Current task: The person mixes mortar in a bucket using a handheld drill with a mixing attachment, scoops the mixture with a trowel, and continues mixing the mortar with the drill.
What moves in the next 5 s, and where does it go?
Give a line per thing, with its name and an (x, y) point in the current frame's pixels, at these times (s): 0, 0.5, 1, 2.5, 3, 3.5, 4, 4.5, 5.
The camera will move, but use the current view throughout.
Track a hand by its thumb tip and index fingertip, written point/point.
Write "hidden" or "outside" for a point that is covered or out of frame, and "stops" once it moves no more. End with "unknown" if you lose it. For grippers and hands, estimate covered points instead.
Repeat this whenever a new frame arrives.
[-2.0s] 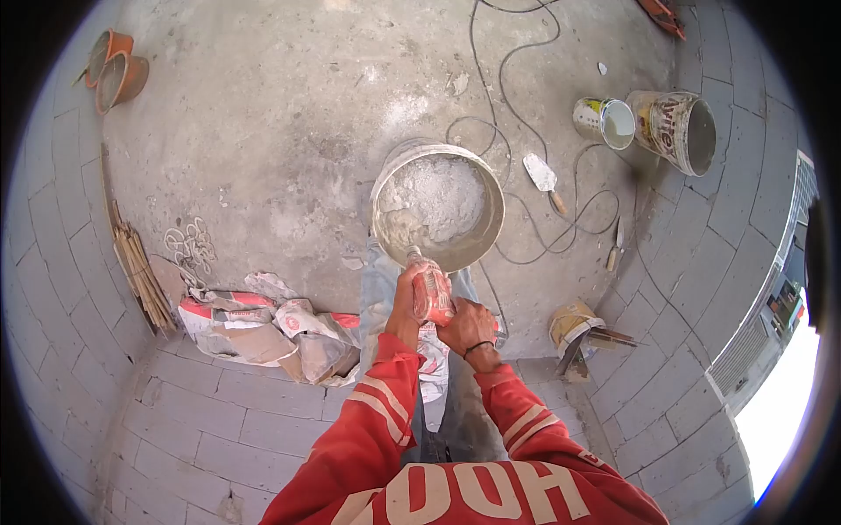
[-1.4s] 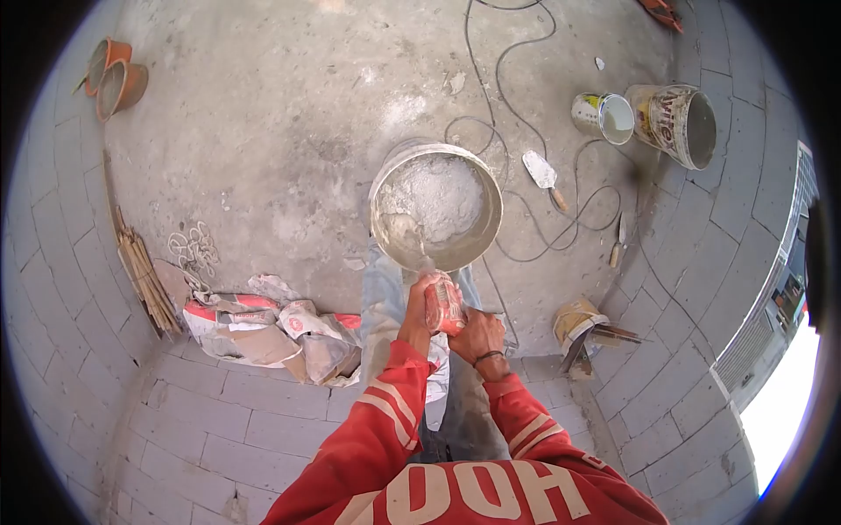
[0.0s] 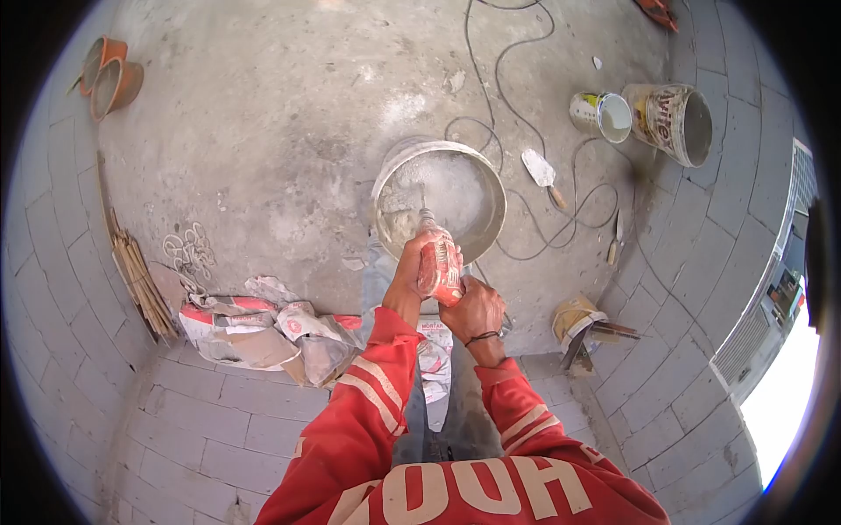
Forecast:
red drill with mixing paddle: (439, 262) (420, 271) (420, 285) (443, 305) (451, 274) (484, 264) (487, 293) (454, 305) (448, 292)
left hand: (437, 232)/(446, 237) (412, 240)/(430, 244) (409, 254)/(425, 256) (436, 280)/(444, 282) (442, 243)/(450, 246) (484, 231)/(485, 238) (492, 266)/(491, 272) (453, 278)/(455, 283) (441, 260)/(447, 265)
right hand: (445, 294)/(459, 291) (426, 300)/(444, 296) (429, 314)/(442, 308) (452, 336)/(468, 331) (463, 306)/(478, 304) (485, 298)/(493, 293) (487, 329)/(495, 324) (459, 338)/(468, 334) (455, 321)/(466, 320)

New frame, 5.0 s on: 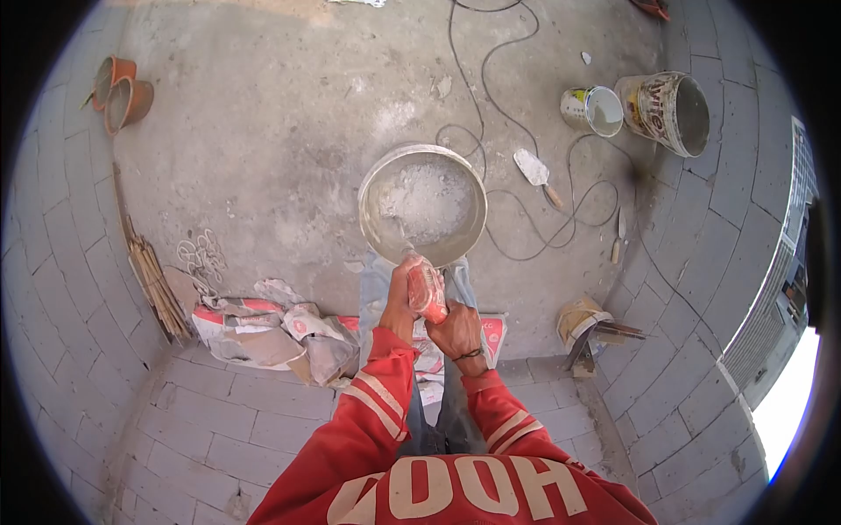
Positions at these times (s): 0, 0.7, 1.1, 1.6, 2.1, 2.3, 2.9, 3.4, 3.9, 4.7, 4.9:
red drill with mixing paddle: (424, 286) (420, 274) (426, 272) (439, 268) (457, 261) (469, 270) (456, 302) (424, 309) (403, 305) (401, 306) (417, 315)
left hand: (418, 256)/(425, 262) (411, 241)/(420, 247) (416, 240)/(428, 247) (435, 237)/(442, 242) (454, 226)/(458, 233) (470, 237)/(472, 244) (451, 272)/(461, 279) (413, 278)/(429, 286) (391, 273)/(409, 281) (389, 276)/(407, 283) (405, 284)/(421, 291)
right hand: (430, 314)/(443, 314) (427, 302)/(440, 301) (434, 302)/(446, 300) (447, 297)/(459, 294) (460, 292)/(472, 291) (470, 302)/(480, 299) (461, 332)/(471, 329) (430, 338)/(444, 335) (409, 335)/(424, 330) (405, 337)/(421, 334) (419, 344)/(434, 342)

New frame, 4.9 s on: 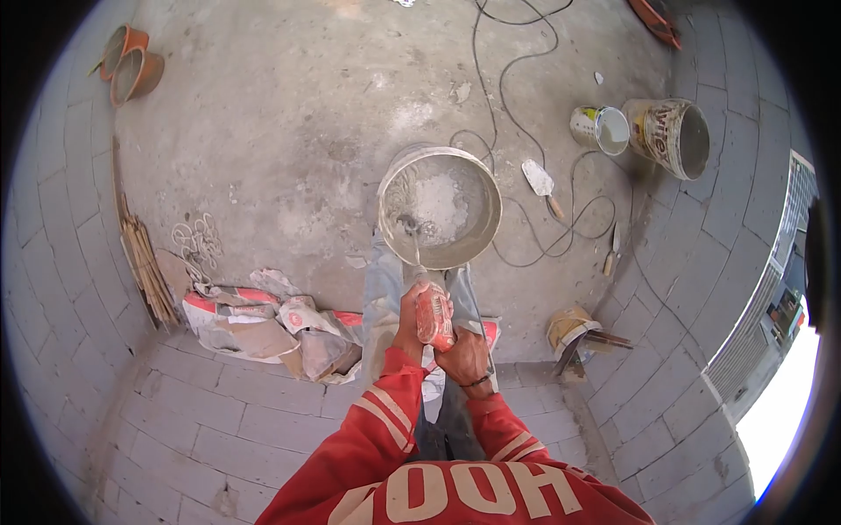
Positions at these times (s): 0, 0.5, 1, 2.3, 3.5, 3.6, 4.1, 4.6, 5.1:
red drill with mixing paddle: (434, 312) (456, 300) (465, 270) (464, 265) (448, 267) (445, 268) (429, 279) (417, 282) (412, 279)
left hand: (423, 281)/(438, 289) (454, 268)/(456, 273) (468, 237)/(469, 243) (469, 232)/(469, 240) (449, 232)/(454, 243) (445, 234)/(451, 245) (425, 246)/(432, 254) (412, 250)/(421, 257) (406, 245)/(415, 251)
right hand: (436, 340)/(449, 339) (460, 331)/(469, 325) (468, 303)/(475, 300) (461, 300)/(468, 296) (448, 301)/(457, 299) (446, 303)/(456, 301) (434, 312)/(443, 309) (424, 315)/(434, 311) (418, 312)/(430, 309)

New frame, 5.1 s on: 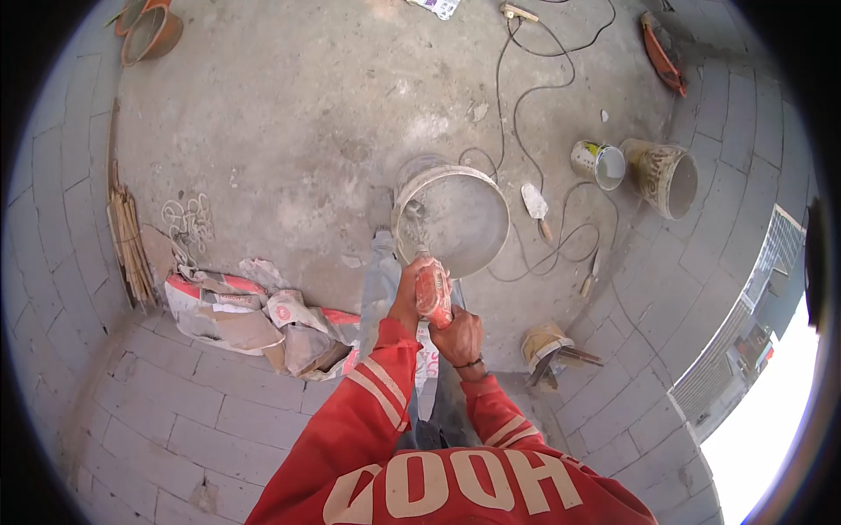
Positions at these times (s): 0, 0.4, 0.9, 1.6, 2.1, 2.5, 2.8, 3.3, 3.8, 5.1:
red drill with mixing paddle: (432, 289) (431, 294) (466, 334) (496, 348) (490, 360) (474, 360) (476, 361) (481, 366) stops
trowel with wooden handle: (536, 206) (536, 206) (536, 206) (554, 226) (538, 251) (522, 230) (595, 253) (539, 219) (476, 243) (472, 212)
left hand: (429, 256)/(436, 263) (430, 264)/(436, 268) (464, 311)/(467, 308) (500, 335)/(493, 328) (495, 339)/(493, 336) (484, 338)/(481, 335) (486, 344)/(483, 340) (492, 349)/(483, 345) (489, 353)/(475, 344) (495, 368)/(480, 358)
right hand: (437, 320)/(447, 318) (432, 328)/(446, 320) (539, 268)/(546, 264) (548, 250)/(558, 245) (530, 295)/(541, 285) (504, 287)/(513, 272) (533, 301)/(543, 285) (545, 287)/(567, 274) (491, 276)/(500, 273) (507, 272)/(523, 265)

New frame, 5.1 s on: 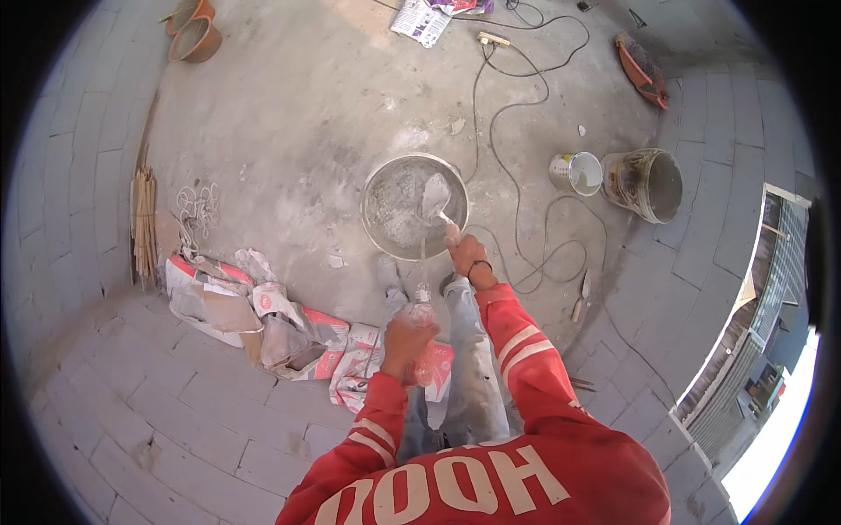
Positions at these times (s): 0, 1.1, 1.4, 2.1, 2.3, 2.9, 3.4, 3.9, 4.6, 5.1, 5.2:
red drill with mixing paddle: (423, 332) (405, 339) (403, 339) (407, 342) (404, 342) (456, 315) (447, 251) (403, 257) (414, 227) (444, 220) (450, 223)
trowel with wooden handle: (438, 202) (612, 196) (515, 183) (443, 223) (508, 237) (489, 248) stops
left hand: (438, 329)/(424, 320) (409, 318)/(413, 317) (400, 312)/(411, 309) (406, 315)/(423, 307) (409, 315)/(423, 307) (454, 287)/(462, 285) (440, 230)/(451, 235) (401, 236)/(411, 240) (409, 203)/(418, 211) (444, 193)/(448, 202) (450, 195)/(454, 203)
right hand: (454, 234)/(473, 231) (534, 225)/(525, 225) (496, 242)/(506, 246) (455, 268)/(467, 270) (501, 276)/(511, 281) (458, 367)/(473, 333) (456, 275)/(467, 270) (405, 282)/(419, 280) (424, 251)/(432, 248) (451, 245)/(460, 245) (454, 247)/(463, 248)

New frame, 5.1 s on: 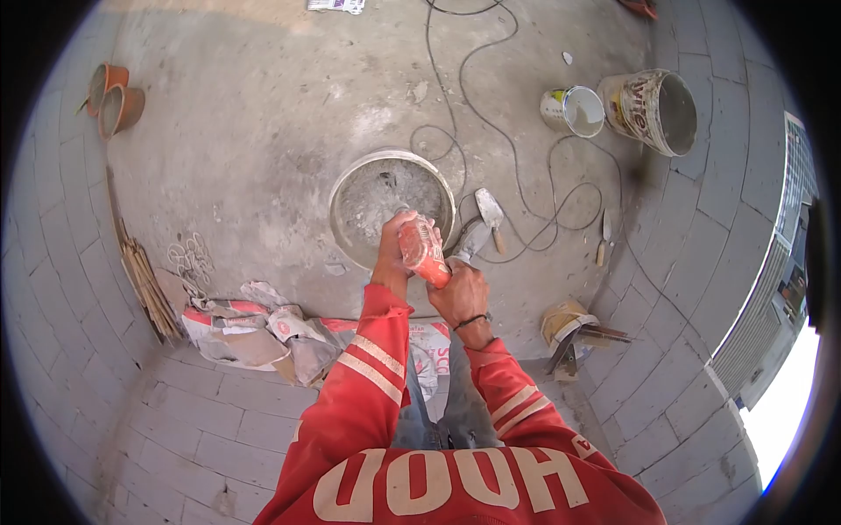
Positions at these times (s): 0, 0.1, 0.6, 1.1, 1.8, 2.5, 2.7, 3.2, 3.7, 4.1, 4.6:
red drill with mixing paddle: (419, 245) (427, 246) (444, 267) (425, 295) (383, 309) (370, 273) (379, 263) (423, 261) (431, 272) (385, 268) (347, 267)
left hand: (412, 211)/(420, 218) (420, 209)/(428, 217) (443, 234)/(445, 239) (419, 264)/(429, 270) (373, 281)/(391, 282) (357, 240)/(375, 244) (364, 226)/(380, 230) (411, 223)/(429, 230) (427, 233)/(435, 242) (378, 228)/(394, 238) (339, 229)/(358, 237)
right hand: (433, 277)/(444, 271) (438, 277)/(449, 272) (451, 301)/(459, 294) (431, 327)/(442, 322) (394, 339)/(404, 328) (378, 299)/(389, 292) (392, 292)/(401, 283) (433, 292)/(442, 284) (437, 308)/(445, 302) (394, 307)/(403, 298) (355, 306)/(362, 295)

